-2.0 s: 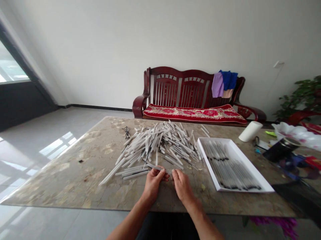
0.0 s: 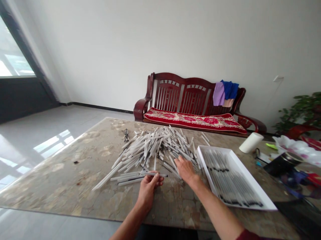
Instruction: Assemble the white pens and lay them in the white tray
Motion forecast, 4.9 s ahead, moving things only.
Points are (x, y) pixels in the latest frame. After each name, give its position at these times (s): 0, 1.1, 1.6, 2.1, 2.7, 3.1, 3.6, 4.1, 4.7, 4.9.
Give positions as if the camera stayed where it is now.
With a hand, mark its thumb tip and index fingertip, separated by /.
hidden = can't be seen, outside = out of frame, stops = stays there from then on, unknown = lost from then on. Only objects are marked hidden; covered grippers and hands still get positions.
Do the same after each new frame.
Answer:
white pen: (153, 175) (155, 175) (155, 176) (168, 174) (170, 178) (170, 181) (173, 192) (194, 179) (209, 153) (207, 154)
translucent pen cap: hidden (170, 174) (172, 176) (179, 170) (180, 175) hidden hidden hidden hidden hidden
left hand: (160, 174)/(158, 174) (159, 174)/(157, 174) (159, 174)/(158, 175) (163, 180)/(165, 179) (162, 181)/(164, 179) (163, 184)/(162, 186) (165, 191)/(164, 197) (184, 189)/(188, 187) (172, 196)/(177, 200) (170, 195)/(175, 198)
right hand: (181, 163)/(176, 164) (173, 178)/(167, 172) (173, 174)/(174, 175) (181, 171)/(178, 168) (183, 175)/(180, 173) (181, 180)/(177, 179) (180, 194)/(178, 194) (198, 177)/(194, 178) (209, 156)/(209, 158) (208, 154)/(208, 156)

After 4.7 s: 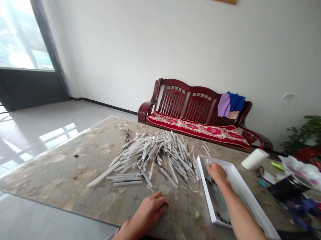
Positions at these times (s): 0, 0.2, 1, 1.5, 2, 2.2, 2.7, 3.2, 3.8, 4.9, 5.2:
white pen barrel: (174, 173) (174, 173) (169, 172) (150, 187) (145, 183) (145, 182) (142, 181) (141, 180) (143, 181) stops
thin pen refill: hidden hidden hidden hidden hidden hidden (180, 165) (162, 188) (160, 187) hidden hidden
left hand: (165, 205)/(170, 210) (164, 204)/(169, 208) (157, 193)/(162, 183) (155, 188)/(158, 186) (149, 181)/(150, 183) (148, 181)/(148, 181) (145, 179)/(145, 180) (145, 179)/(144, 179) (149, 181)/(147, 182) (152, 182)/(149, 180) (151, 183)/(149, 180)
right hand: (208, 167)/(209, 170) (207, 166)/(208, 167) (172, 181)/(171, 185) (180, 176)/(178, 178) (178, 171)/(177, 169) (180, 170)/(179, 170) (181, 168)/(179, 168) (165, 189)/(158, 187) (163, 189)/(158, 188) (171, 171)/(167, 173) (167, 176)/(166, 175)

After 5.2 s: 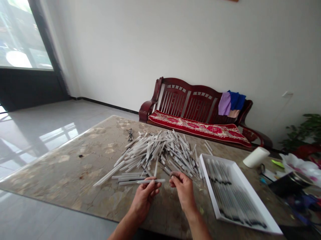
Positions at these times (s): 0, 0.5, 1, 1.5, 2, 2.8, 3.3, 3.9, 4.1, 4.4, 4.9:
white pen barrel: (152, 181) (152, 181) (153, 183) (156, 184) (158, 185) (158, 186) (159, 187) (158, 184) (158, 182) (158, 185) (152, 179)
small pen tip: (171, 175) (167, 181) (168, 183) hidden hidden hidden hidden hidden hidden hidden hidden
left hand: (156, 181)/(154, 179) (157, 182)/(154, 179) (157, 184)/(156, 181) (159, 185)/(157, 184) (159, 185)/(157, 183) (160, 186)/(158, 185) (161, 187)/(159, 187) (160, 183)/(159, 177) (161, 184)/(160, 175) (161, 186)/(160, 180) (149, 177)/(151, 176)
right hand: (172, 175)/(170, 174) (167, 181)/(167, 180) (170, 184)/(167, 183) (170, 182)/(166, 191) (170, 184)/(166, 191) (169, 185)/(166, 192) (169, 186)/(167, 197) (187, 176)/(184, 174) (191, 172)/(187, 169) (187, 168)/(184, 169) (185, 166)/(183, 163)

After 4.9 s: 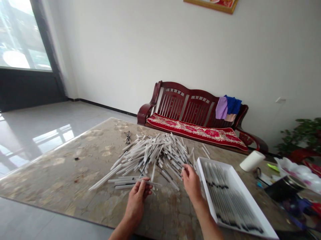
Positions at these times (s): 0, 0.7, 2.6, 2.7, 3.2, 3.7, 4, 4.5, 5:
white pen barrel: (149, 183) (152, 183) (231, 171) (229, 173) (217, 167) hidden hidden hidden hidden
white pen barrel: hidden hidden hidden hidden hidden hidden (185, 173) (154, 195) (146, 183)
translucent pen cap: (184, 168) (168, 181) hidden hidden hidden hidden hidden hidden hidden
left hand: (147, 180)/(148, 180) (149, 183)/(148, 181) (165, 199)/(164, 195) (165, 199)/(164, 196) (165, 198)/(166, 197) (164, 197)/(164, 196) (161, 194)/(162, 189) (157, 192)/(161, 190) (146, 182)/(147, 182)
right hand: (183, 170)/(181, 167) (168, 181)/(168, 180) (226, 169)/(227, 176) (226, 171)/(227, 177) (216, 168)/(214, 167) (188, 168)/(188, 168) (182, 173)/(180, 173) (168, 190)/(162, 189) (168, 176)/(165, 176)

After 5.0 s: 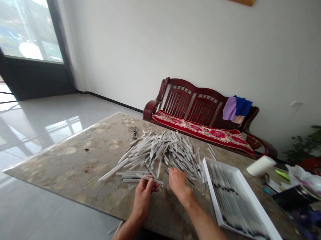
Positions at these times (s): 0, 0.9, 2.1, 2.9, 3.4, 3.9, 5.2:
white pen barrel: (152, 179) (161, 183) hidden (159, 177) (159, 184) (147, 186) (150, 180)
thin pen refill: (168, 173) (176, 181) hidden hidden hidden hidden hidden
left hand: (153, 178)/(154, 178) (160, 186)/(164, 182) unknown
right hand: (174, 174)/(170, 173) (185, 180)/(182, 183) (177, 181)/(168, 169) (167, 161)/(164, 160) (163, 160)/(162, 159) (162, 159)/(161, 158) (173, 164)/(170, 163)

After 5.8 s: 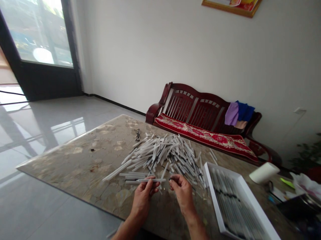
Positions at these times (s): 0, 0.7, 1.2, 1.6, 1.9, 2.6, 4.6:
white pen barrel: (152, 180) (153, 181) (154, 181) (155, 182) (157, 183) (160, 187) (159, 188)
left hand: (154, 180)/(153, 179) (155, 179)/(154, 179) (155, 180)/(154, 179) (155, 181)/(155, 180) (156, 182)/(156, 181) (160, 184)/(160, 185) (162, 184)/(163, 193)
right hand: (170, 179)/(171, 178) (168, 182)/(168, 180) (167, 182)/(168, 181) (168, 182)/(168, 182) (169, 185)/(168, 186) (171, 185)/(170, 195) (171, 166)/(172, 167)

